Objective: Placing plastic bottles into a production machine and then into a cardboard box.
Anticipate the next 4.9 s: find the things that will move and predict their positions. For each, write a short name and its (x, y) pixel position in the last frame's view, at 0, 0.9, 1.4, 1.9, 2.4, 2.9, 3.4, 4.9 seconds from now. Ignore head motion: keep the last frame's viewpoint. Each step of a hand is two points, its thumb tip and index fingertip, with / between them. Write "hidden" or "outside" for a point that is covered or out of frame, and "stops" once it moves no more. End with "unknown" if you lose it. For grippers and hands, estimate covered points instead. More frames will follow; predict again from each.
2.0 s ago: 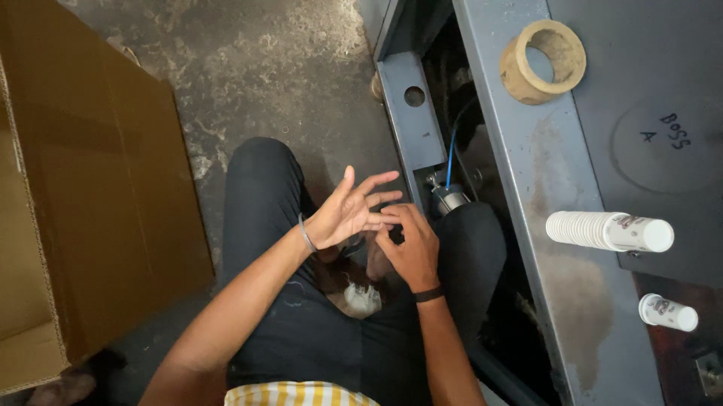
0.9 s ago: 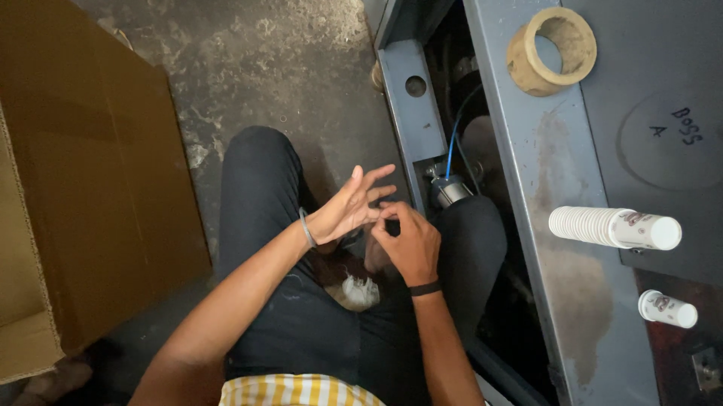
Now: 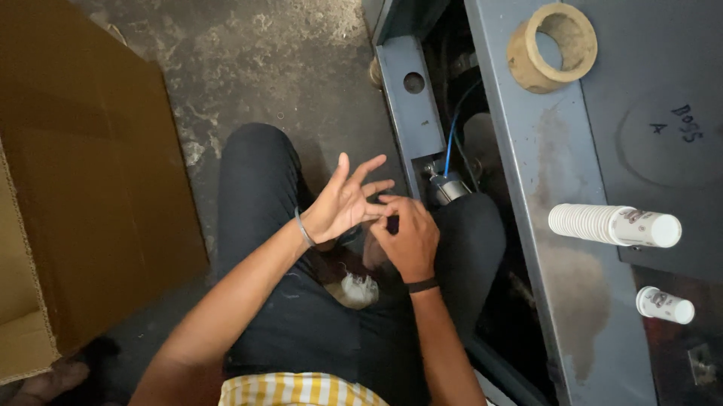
left hand: (338, 154)/(383, 157) (352, 170)/(387, 166) (358, 183)/(388, 173) (345, 165)/(384, 165) (336, 157)/(383, 160) (353, 173)/(387, 161) (352, 170)/(388, 163) (389, 215)/(397, 172)

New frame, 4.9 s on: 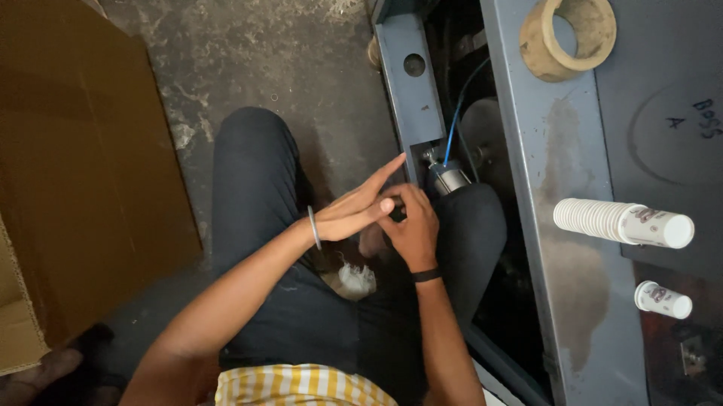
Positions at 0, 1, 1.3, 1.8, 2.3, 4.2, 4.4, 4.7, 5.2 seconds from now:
stack of white paper cups: hidden hidden hidden hidden hidden hidden (623, 310) (499, 241) (518, 333)
left hand: (389, 202)/(397, 155) (348, 157)/(385, 145) (339, 151)/(381, 144) (358, 172)/(391, 158) (337, 150)/(377, 147) unknown
right hand: (375, 207)/(389, 197) (382, 204)/(389, 193) (381, 201)/(389, 195) (377, 206)/(389, 203) (404, 202)/(404, 204) unknown

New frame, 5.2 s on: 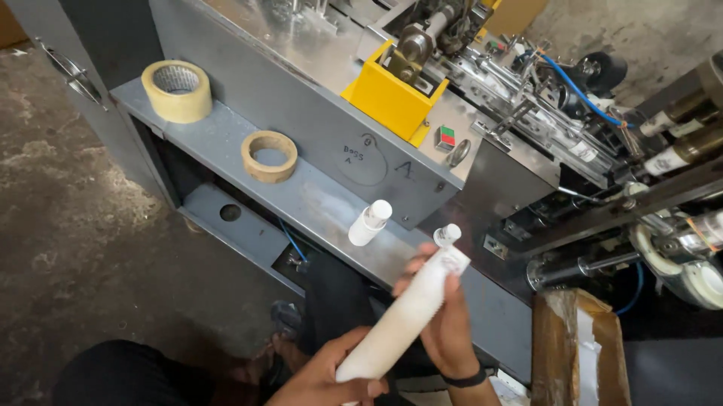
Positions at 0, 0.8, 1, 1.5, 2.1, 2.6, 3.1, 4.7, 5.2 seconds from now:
stack of white paper cups: (403, 316) (391, 235) (392, 235) (388, 243) stops
stack of white paper cups: hidden (340, 315) (347, 316) (350, 315) (434, 274) (458, 242) (405, 252) (411, 258) (411, 258)
left hand: (377, 385)/(391, 347) (344, 332)/(335, 298) (350, 336)/(341, 299) (355, 335)/(344, 297) (371, 344)/(358, 300) (308, 338)/(288, 306) (282, 352)/(264, 330) unknown
right hand: (461, 273)/(431, 249) (381, 249)/(402, 221) (393, 243)/(415, 209) (406, 253)/(425, 227) (408, 289)/(413, 269) (431, 254)/(454, 236) (399, 265)/(428, 227) (588, 304)/(594, 298) (617, 352)/(620, 350)

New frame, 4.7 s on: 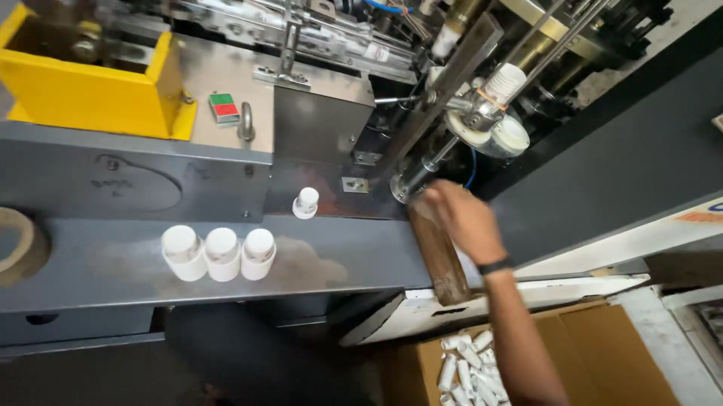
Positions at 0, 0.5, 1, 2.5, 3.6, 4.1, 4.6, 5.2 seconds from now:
clear plastic sleeve: hidden (461, 235) (469, 238) (227, 294) hidden hidden hidden hidden
clear plastic sleeve: hidden hidden hidden hidden hidden (476, 257) (457, 240) (275, 382)
right hand: (432, 197)/(434, 187) (469, 221)/(471, 216) (466, 211)/(472, 205) (274, 289)/(271, 271) (326, 357)/(321, 352) (473, 249)/(473, 242) (467, 234)/(469, 227) (297, 347)/(309, 336)

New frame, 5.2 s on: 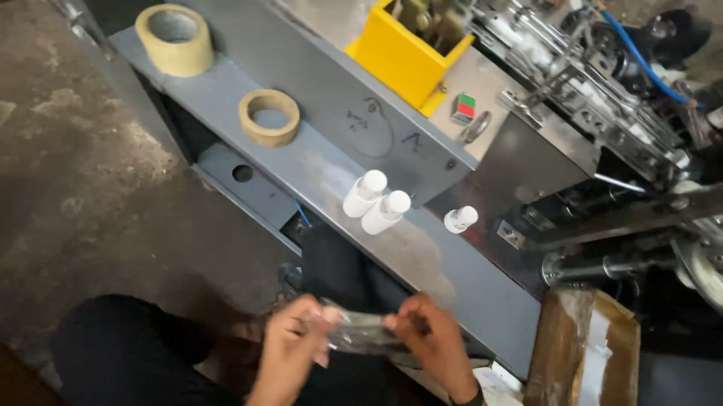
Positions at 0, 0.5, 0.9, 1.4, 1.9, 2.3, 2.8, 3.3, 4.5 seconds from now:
stack of white paper cups: (385, 212) (385, 212) (385, 212) (393, 253) (370, 323) (338, 323) hidden hidden hidden
stack of white paper cups: hidden hidden hidden hidden hidden hidden outside hidden (491, 203)
clear plastic sleeve: (359, 332) (345, 301) (319, 288) (398, 245) (376, 307) (337, 319) hidden hidden hidden
left hand: (326, 317)/(322, 328) (343, 322)/(336, 318) (354, 306)/(351, 299) (369, 292)/(375, 278) (365, 315)/(382, 297) (310, 304)/(315, 287) (384, 346)/(384, 349) (319, 303)/(315, 307) (316, 312)/(310, 308)
right hand: (390, 320)/(403, 319) (360, 346)/(365, 338) (366, 315)/(375, 309) (398, 289)/(400, 284) (397, 277)/(397, 269) (528, 293)/(528, 271) outside outside (478, 202)/(500, 192)

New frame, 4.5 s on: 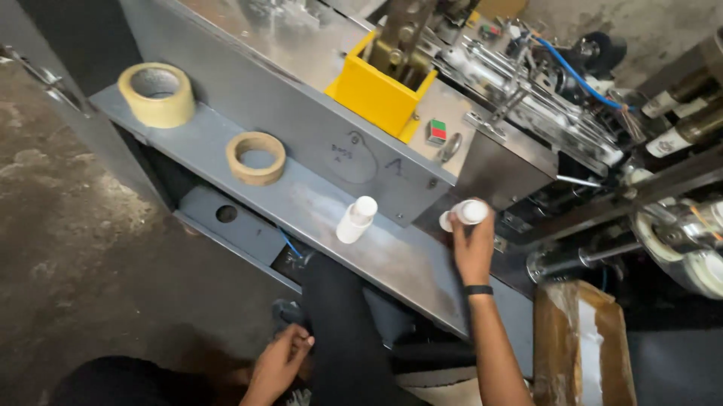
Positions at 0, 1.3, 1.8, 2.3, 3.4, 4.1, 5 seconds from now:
stack of white paper cups: (357, 220) (329, 253) (294, 313) (294, 315) (296, 315) (305, 314) (306, 311)
stack of white paper cups: (465, 214) (414, 226) stops
left hand: (311, 340)/(304, 337) (298, 321)/(299, 313) (296, 340)/(284, 296) (291, 353)/(277, 312) (301, 347)/(276, 320) (308, 343)/(283, 319) (310, 339)/(287, 322)
right hand: (454, 214)/(472, 203) (313, 274)/(336, 234) (307, 295)/(304, 262) (307, 306)/(309, 259) (303, 320)/(323, 247) (297, 342)/(322, 255) (296, 336)/(324, 254)

